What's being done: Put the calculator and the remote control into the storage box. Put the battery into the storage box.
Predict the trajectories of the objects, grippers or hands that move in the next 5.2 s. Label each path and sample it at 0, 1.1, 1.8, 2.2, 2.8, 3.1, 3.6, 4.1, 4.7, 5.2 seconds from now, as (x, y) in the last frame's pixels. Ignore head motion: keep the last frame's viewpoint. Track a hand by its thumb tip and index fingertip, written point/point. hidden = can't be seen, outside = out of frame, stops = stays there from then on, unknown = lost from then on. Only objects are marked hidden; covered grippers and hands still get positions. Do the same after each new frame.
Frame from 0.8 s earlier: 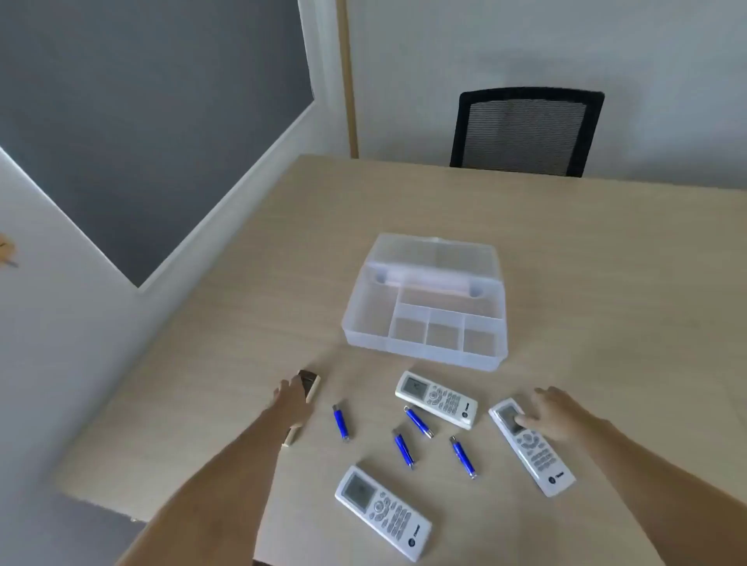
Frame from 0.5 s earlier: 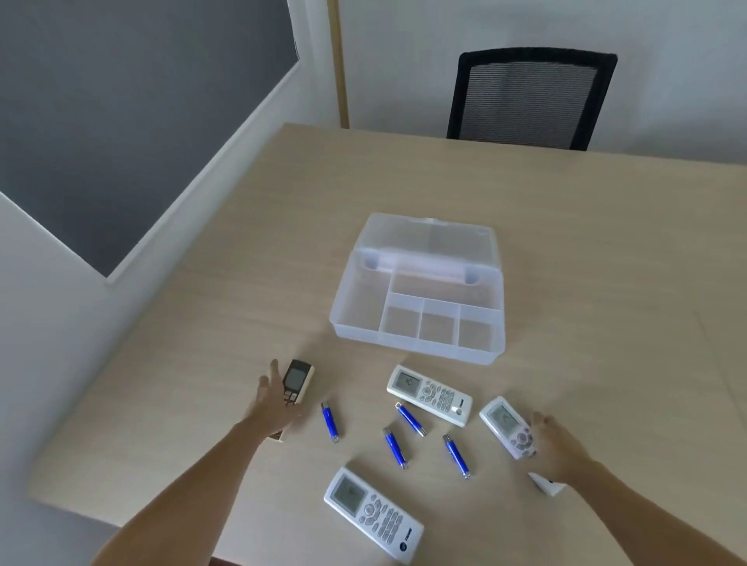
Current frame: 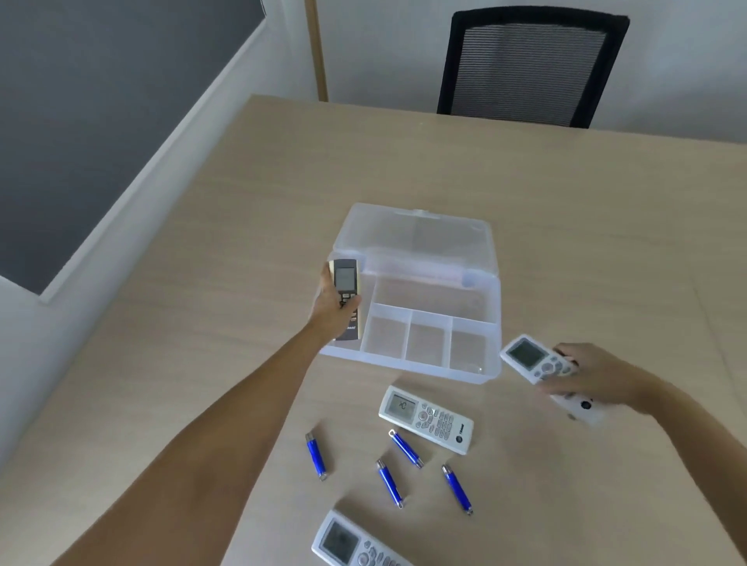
dark calculator-style remote: (345, 299) (362, 312) (359, 323) stops
white remote control: (553, 378) (413, 301) (419, 309) (419, 309) hidden hidden hidden hidden hidden hidden
white remote control: (426, 420) (426, 420) (421, 414) (451, 365) (420, 297) (423, 300) hidden hidden hidden hidden
white remote control: (363, 552) (363, 552) (373, 559) (371, 443) (351, 291) (386, 277) (421, 297) stops
blue battery: (390, 484) (390, 484) (390, 484) (390, 484) (390, 484) (390, 484) (390, 484) (390, 484) (393, 491) (363, 485)
blue battery: (458, 489) (458, 489) (458, 489) (458, 489) (458, 489) (458, 489) (458, 489) (458, 489) (443, 431) (405, 437)
left hand: (354, 298)/(334, 263) (349, 300)/(353, 297) outside/(365, 516) (353, 475)/(355, 425) (362, 313)/(340, 299) (384, 292)/(374, 278) (412, 282)/(414, 284) (325, 376)/(311, 369) (387, 474)/(375, 461) (368, 486)/(338, 460)
right hand: (541, 392)/(553, 381) (417, 297)/(416, 307) (445, 447)/(452, 412) (483, 372)/(478, 365) (441, 292)/(440, 286) (463, 292)/(456, 277) (498, 326)/(500, 318) (470, 446)/(490, 463) (441, 454)/(449, 452) (403, 448)/(417, 449)

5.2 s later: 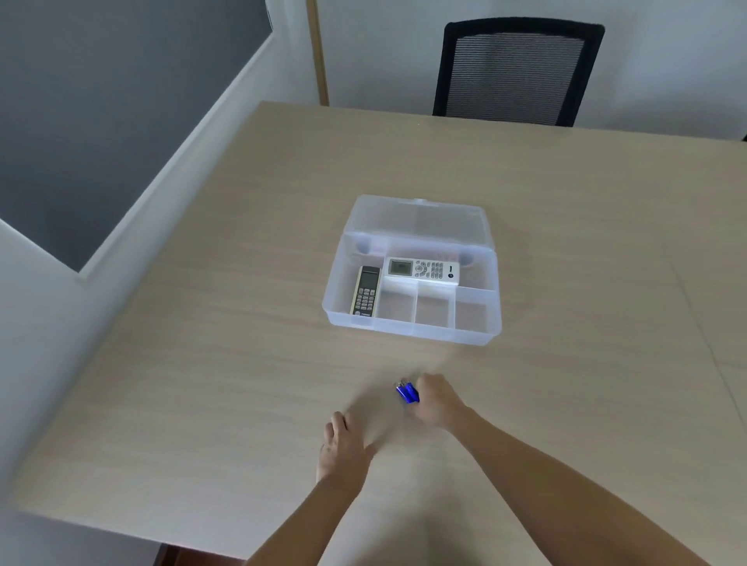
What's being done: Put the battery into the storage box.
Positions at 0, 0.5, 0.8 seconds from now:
blue battery: hidden (344, 431) (350, 372)
blue battery: (375, 436) (349, 431) (356, 372)
blue battery: (405, 394) (461, 307) (457, 317)
blue battery: (412, 392) (469, 304) hidden
left hand: (379, 436)/(351, 416) (345, 434)/(343, 428) (358, 372)/(361, 376)
right hand: (410, 402)/(423, 398) (469, 317)/(474, 317) (462, 325)/(463, 325)

